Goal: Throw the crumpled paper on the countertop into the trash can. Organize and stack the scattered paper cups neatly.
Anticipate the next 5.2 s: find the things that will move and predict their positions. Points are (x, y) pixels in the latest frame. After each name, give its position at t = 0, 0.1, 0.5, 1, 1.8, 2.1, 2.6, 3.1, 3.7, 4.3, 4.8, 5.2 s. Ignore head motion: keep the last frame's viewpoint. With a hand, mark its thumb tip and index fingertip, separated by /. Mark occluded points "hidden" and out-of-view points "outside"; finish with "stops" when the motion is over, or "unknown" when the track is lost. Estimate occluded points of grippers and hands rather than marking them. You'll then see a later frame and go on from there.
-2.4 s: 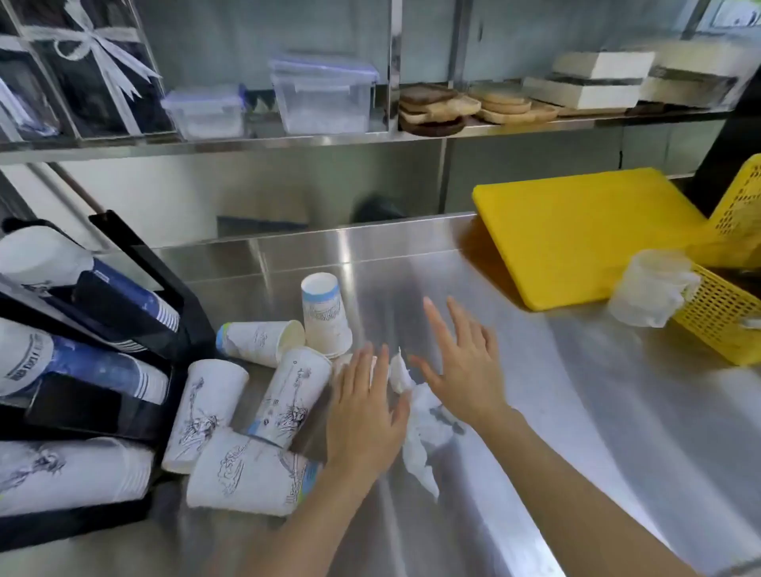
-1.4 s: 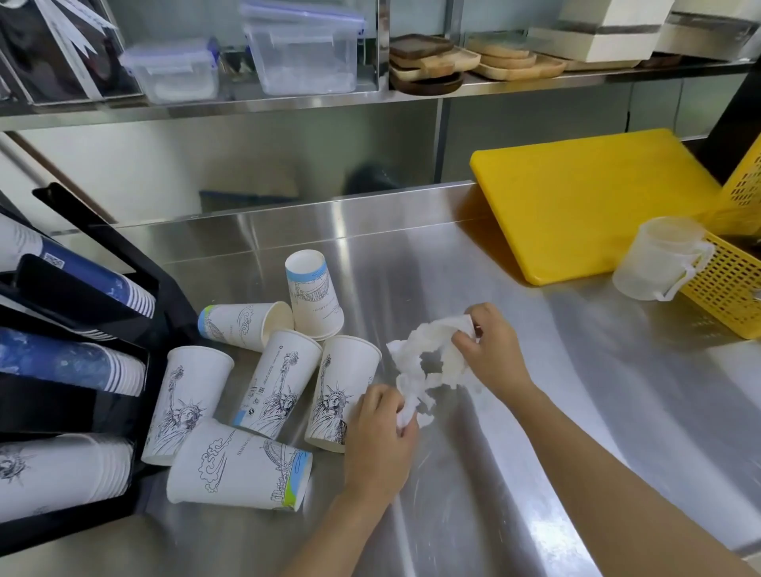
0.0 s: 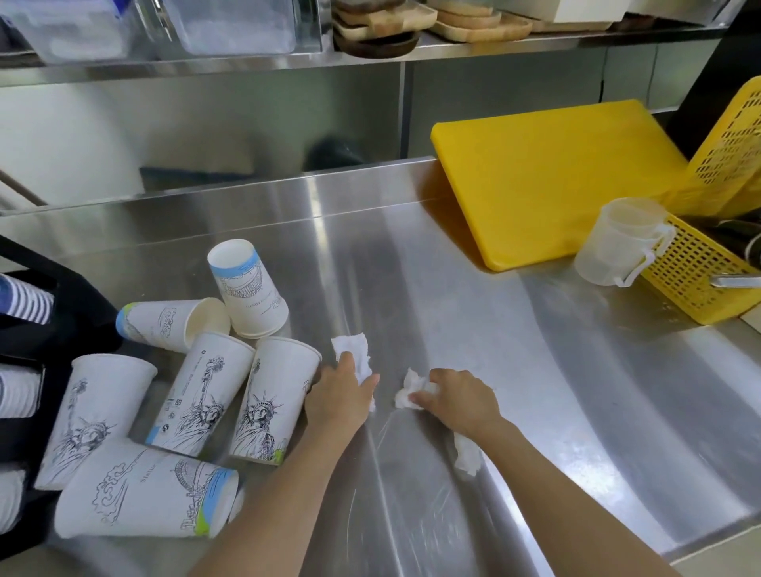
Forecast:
crumpled white paper: (352, 355) (341, 361) (347, 371) (243, 463) hidden outside outside hidden hidden hidden hidden hidden
crumpled white paper: (419, 390) (425, 387) (425, 385) (302, 463) outside outside outside hidden hidden hidden hidden hidden
white printed paper cup: (145, 493) (145, 493) (145, 493) (145, 493) (145, 493) (145, 493) (145, 493) (145, 493) (145, 493) (145, 493) (150, 501) (92, 519)
left hand: (374, 371)/(349, 368) (366, 373)/(350, 375) (351, 395)/(343, 379) (208, 427)/(190, 456) unknown
right hand: (413, 390)/(430, 395) (424, 383)/(434, 390) (435, 355)/(427, 355) (298, 396)/(290, 421) unknown

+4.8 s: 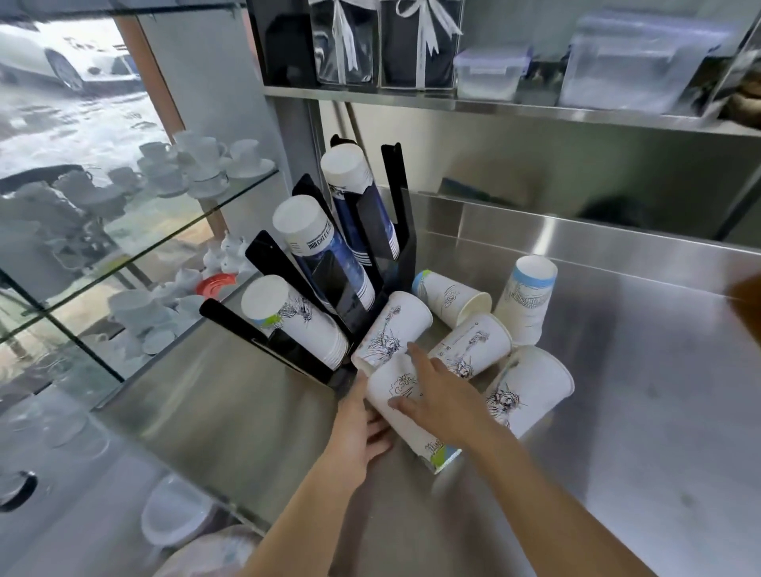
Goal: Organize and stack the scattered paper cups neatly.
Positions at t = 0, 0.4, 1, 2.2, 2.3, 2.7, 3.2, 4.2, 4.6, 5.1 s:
white printed paper cup: (410, 410) (395, 396) (397, 369) stops
white printed paper cup: (527, 390) (527, 390) (527, 390) (531, 393) (537, 360) (470, 267) (392, 342) hidden hidden hidden
white printed paper cup: (472, 347) (472, 347) (472, 347) (472, 347) (472, 347) (472, 347) (472, 347) (480, 338) (496, 304) (436, 257)
left hand: (367, 369)/(380, 389) (359, 344)/(367, 351) (396, 351)/(369, 321) (513, 331)/(529, 351) (515, 294)/(520, 300) (458, 225)/(456, 185) (389, 347)/(370, 319) (489, 329)/(457, 325) (512, 273)/(484, 240) (434, 245)/(417, 189)
right hand: (389, 395)/(406, 335) (373, 403)/(391, 331) (389, 410)/(417, 327) (527, 379)/(581, 342) (531, 357)/(598, 307) (451, 294)/(522, 217) (405, 365)/(416, 329) (472, 344)/(496, 319) (482, 301)/(527, 264) (424, 268)/(478, 205)

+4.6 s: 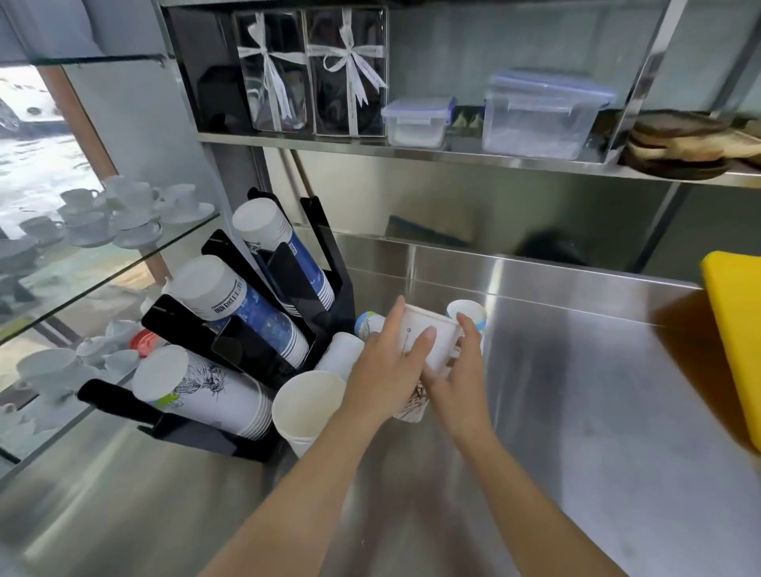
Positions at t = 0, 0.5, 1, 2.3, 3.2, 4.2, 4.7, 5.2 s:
white printed paper cup: (423, 357) (320, 333) (291, 406) hidden hidden hidden hidden hidden
white printed paper cup: (340, 356) (340, 356) (340, 356) (345, 351) (346, 291) (317, 392) hidden hidden
white printed paper cup: (370, 325) (370, 325) (370, 325) (370, 325) (370, 325) (370, 325) (370, 325) (432, 279)
left hand: (432, 327)/(406, 292) (323, 319)/(311, 255) (300, 431)/(274, 388) (348, 307)/(347, 343) (299, 212)/(337, 219) (317, 393)/(298, 363) (396, 235)/(380, 229) (421, 239)/(396, 254)
right hand: (408, 355)/(452, 314) (326, 337)/(380, 267) (324, 408)/(337, 380) (343, 352)/(358, 353) (349, 285)/(398, 230) (333, 401)/(350, 361) (394, 268)/(405, 254) (446, 259)/(458, 256)

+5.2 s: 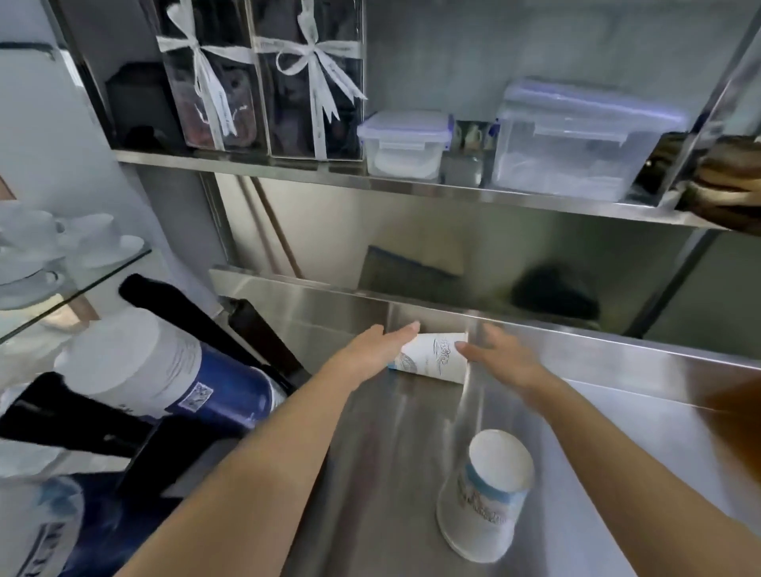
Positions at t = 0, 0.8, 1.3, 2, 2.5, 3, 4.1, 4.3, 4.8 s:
white printed paper cup: outside outside outside outside outside outside (530, 412) (553, 377) (506, 438)
white printed paper cup: (430, 356) (460, 325) hidden hidden hidden hidden hidden hidden hidden
left hand: (419, 318)/(381, 325) (397, 283)/(395, 305) (404, 269)/(445, 315) unknown
right hand: (454, 342)/(467, 330) (491, 324)/(483, 319) (488, 305)/(488, 278) outside outside outside outside/(537, 462) (549, 507)/(561, 431) (494, 538)/(497, 475)

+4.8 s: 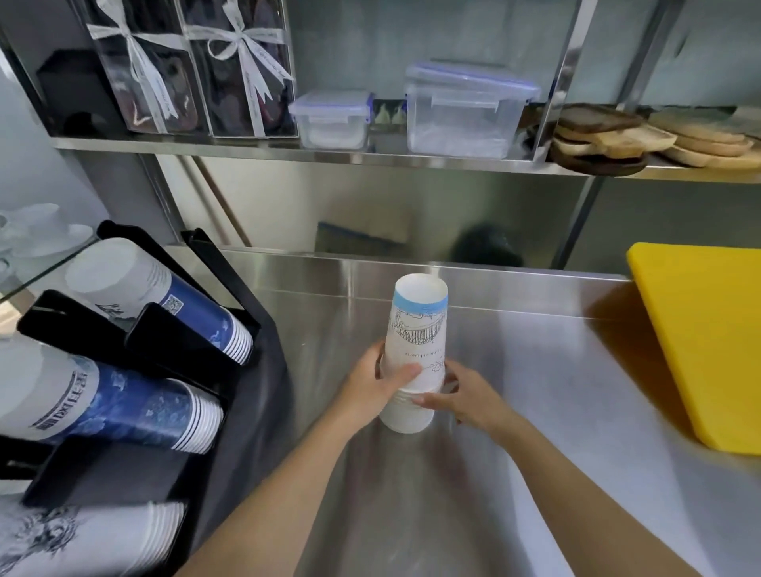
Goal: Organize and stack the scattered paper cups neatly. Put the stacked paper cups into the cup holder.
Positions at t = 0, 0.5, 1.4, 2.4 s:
white printed paper cup: (417, 333) (416, 365) (355, 328) outside
left hand: (420, 368)/(409, 346) (373, 358)/(364, 351) (300, 357)/(328, 331) outside
right hand: (411, 400)/(414, 362) (420, 435)/(446, 365) (308, 455)/(329, 354) outside

